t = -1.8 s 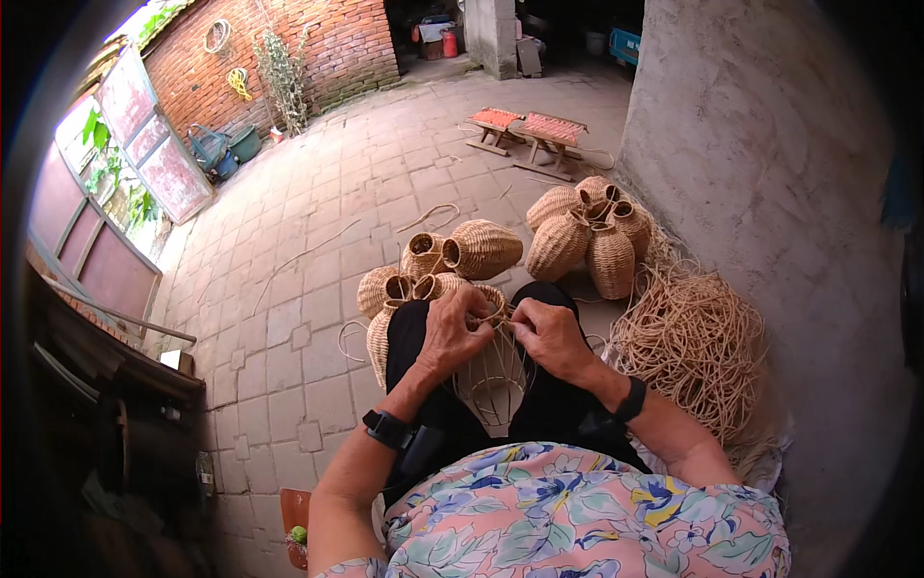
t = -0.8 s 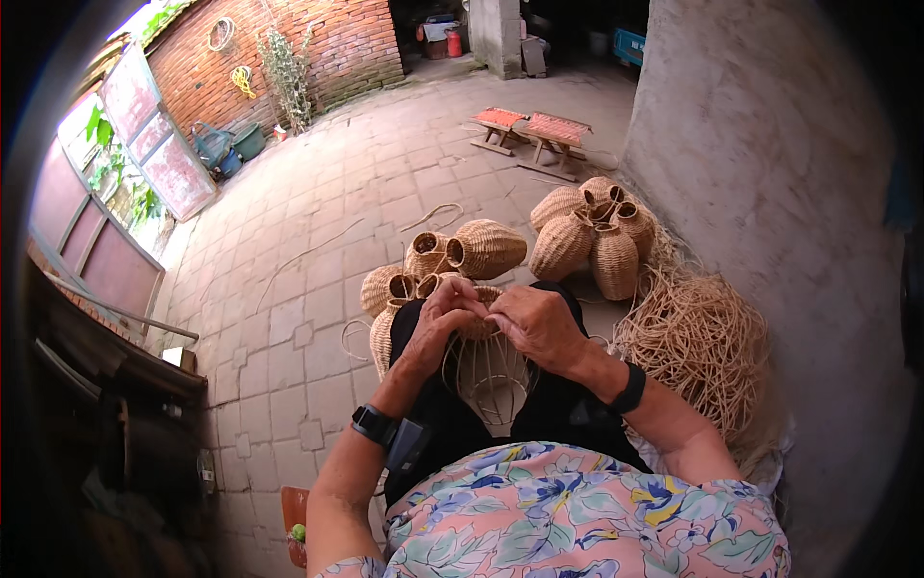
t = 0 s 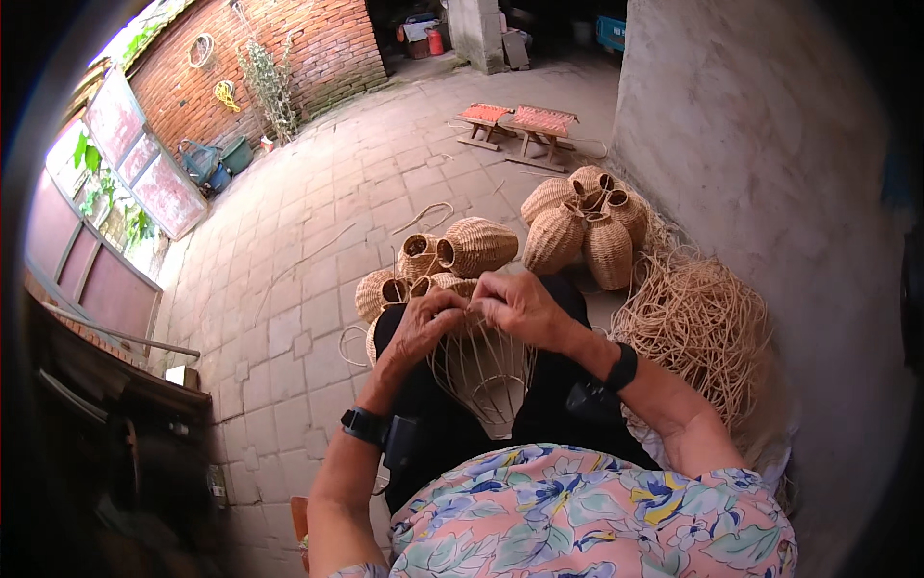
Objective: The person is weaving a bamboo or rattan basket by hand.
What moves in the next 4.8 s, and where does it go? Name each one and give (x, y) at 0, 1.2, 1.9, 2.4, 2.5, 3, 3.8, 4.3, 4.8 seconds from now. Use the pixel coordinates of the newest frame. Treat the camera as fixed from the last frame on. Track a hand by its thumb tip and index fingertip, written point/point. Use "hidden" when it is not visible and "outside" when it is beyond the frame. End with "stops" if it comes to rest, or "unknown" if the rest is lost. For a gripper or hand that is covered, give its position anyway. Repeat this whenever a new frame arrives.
partly woven basket with open wire ribs: (481, 353) (485, 355) (476, 348) (481, 349) (481, 349) (482, 348) (497, 365) (508, 359) (485, 357)
long tan weaving strand: hidden (669, 356) (688, 257) (571, 307) (568, 300) (563, 303) (571, 290) (562, 289) (531, 298)
left hand: (462, 316)/(467, 313) (449, 321)/(441, 329) (428, 297)/(429, 304) (454, 301)/(452, 310) unknown
right hand: (483, 306)/(485, 309) (650, 359)/(649, 361) (689, 276)/(675, 275) (541, 375)/(529, 364) (541, 374)/(530, 363) (556, 345)/(549, 345) (565, 310)/(562, 314) (551, 311)/(550, 313) (516, 370)/(508, 357)

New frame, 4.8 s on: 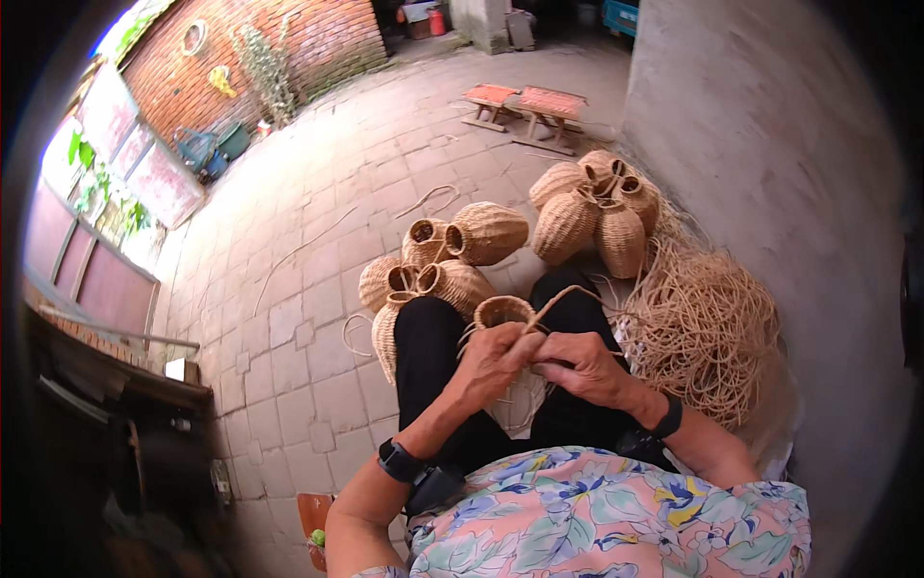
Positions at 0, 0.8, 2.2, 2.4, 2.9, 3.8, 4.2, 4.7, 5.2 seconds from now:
long tan weaving strand: (556, 298) (579, 271) (626, 274) (618, 218) (591, 300) (562, 379) (551, 371) (546, 386) (566, 342)
left hand: (541, 339)/(538, 348) (223, 277)/(233, 271) (610, 256)/(621, 265) (420, 200)/(425, 215) (212, 219)/(220, 215) (537, 365)/(531, 365) (508, 388)/(505, 391) (533, 385)/(530, 381) (509, 336)/(506, 330)
right hand: (539, 374)/(531, 361) (737, 275)/(741, 279) (660, 233)/(653, 210) (720, 239)/(718, 235) (789, 301)/(783, 308) (578, 377)/(574, 337) (600, 367)/(598, 366) (554, 402)/(547, 387) (585, 355)/(582, 361)

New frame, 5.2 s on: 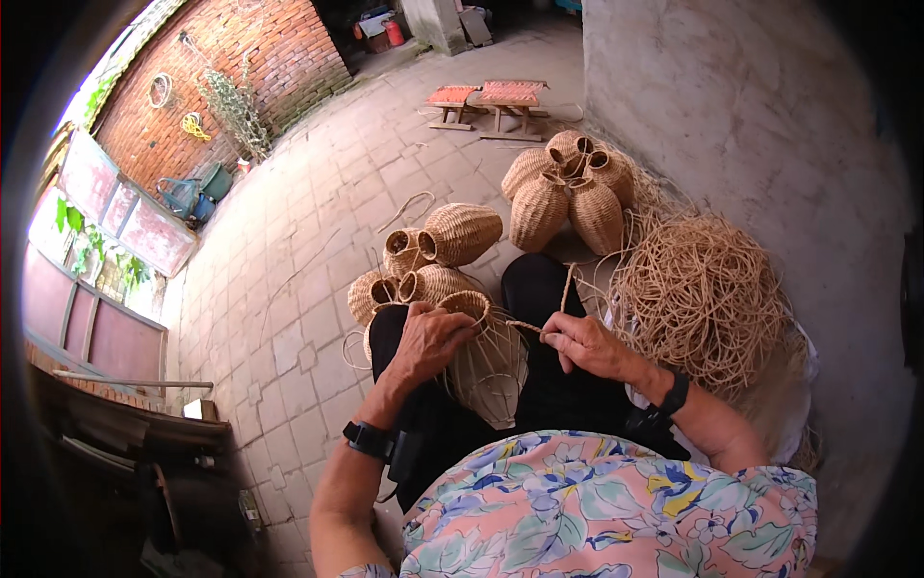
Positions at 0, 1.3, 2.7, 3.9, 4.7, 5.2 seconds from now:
long tan weaving strand: (531, 328) (504, 326) (476, 306) (485, 327) (485, 324) (485, 334)
left hand: (473, 331)/(471, 325) (469, 310)/(482, 298) (473, 312)/(463, 318) (470, 305)/(470, 316) stops
right hand: (552, 339)/(551, 345) (518, 337)/(518, 337) (481, 301)/(477, 299) (505, 327)/(506, 336) (496, 348)/(493, 330) (507, 340)/(499, 331)

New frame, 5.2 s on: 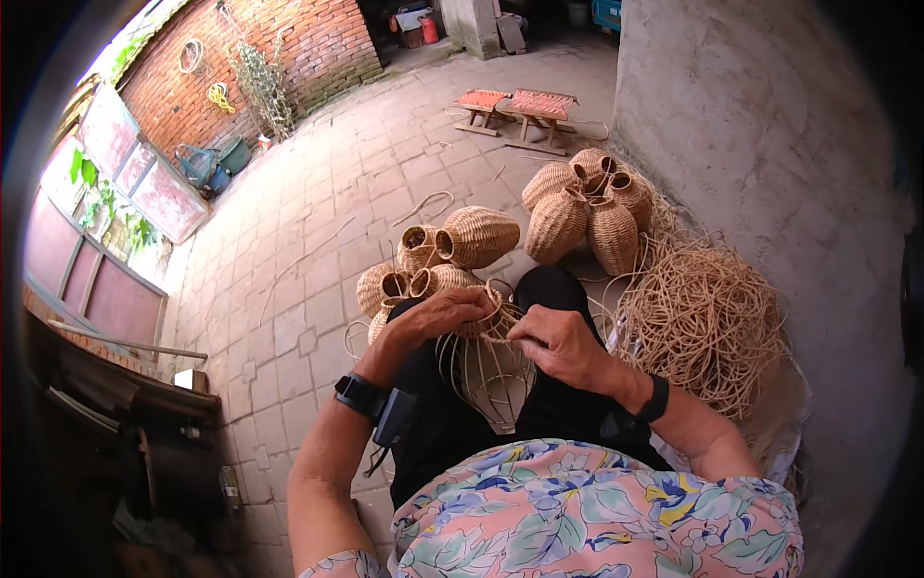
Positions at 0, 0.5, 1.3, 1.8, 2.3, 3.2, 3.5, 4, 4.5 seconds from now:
long tan weaving strand: (501, 338) (500, 326) (497, 319) (497, 320) (502, 343) (501, 333) stops
left hand: (482, 310)/(486, 320) (490, 308)/(487, 311) (479, 316)/(485, 323) (478, 317)/(486, 324) (483, 313)/(485, 316) (474, 325)/(476, 308) (474, 326)/(478, 291) (475, 326)/(471, 289) (479, 328)/(465, 292)
right hand: (522, 346)/(516, 337) (508, 368)/(511, 362) (502, 356)/(501, 347) (517, 336)/(509, 329) (506, 362)/(518, 359) (506, 358)/(510, 353) stops

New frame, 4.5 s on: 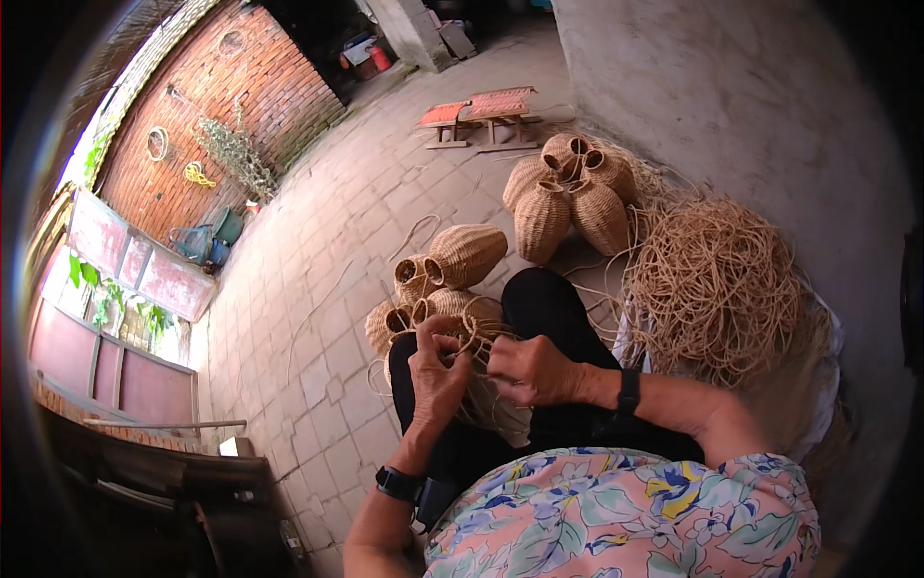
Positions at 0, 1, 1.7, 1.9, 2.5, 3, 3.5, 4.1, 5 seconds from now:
long tan weaving strand: (488, 353) (470, 341) (473, 326) (476, 346) (467, 343) (473, 342) stops
left hand: (468, 353)/(446, 322) (469, 348)/(459, 331) (465, 354)/(464, 346) (469, 358)/(466, 349) (466, 363)/(471, 353) (469, 348)/(468, 340) stops
right hand: (499, 381)/(498, 371) (473, 343)/(476, 340) (478, 318)/(468, 317) (478, 335)/(460, 335) (465, 333)/(461, 336) (467, 348)/(487, 334) (464, 327)/(474, 337) (478, 336)/(488, 341) (474, 333)/(486, 337)

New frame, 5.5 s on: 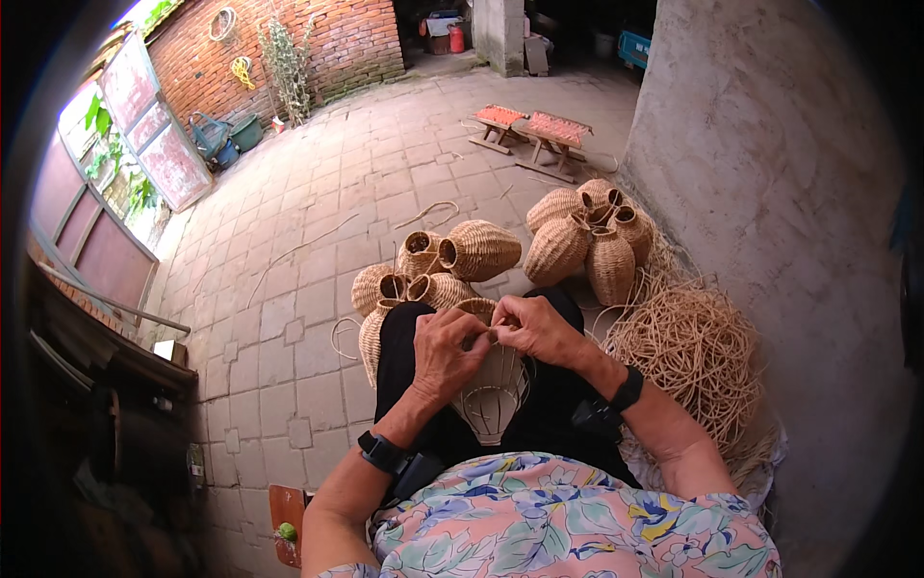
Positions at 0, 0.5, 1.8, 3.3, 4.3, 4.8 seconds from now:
right hand: (496, 332)/(500, 328) (516, 318)/(513, 311) (502, 333)/(505, 327) (498, 333)/(500, 324) (500, 325)/(503, 316) (500, 324)/(505, 320)

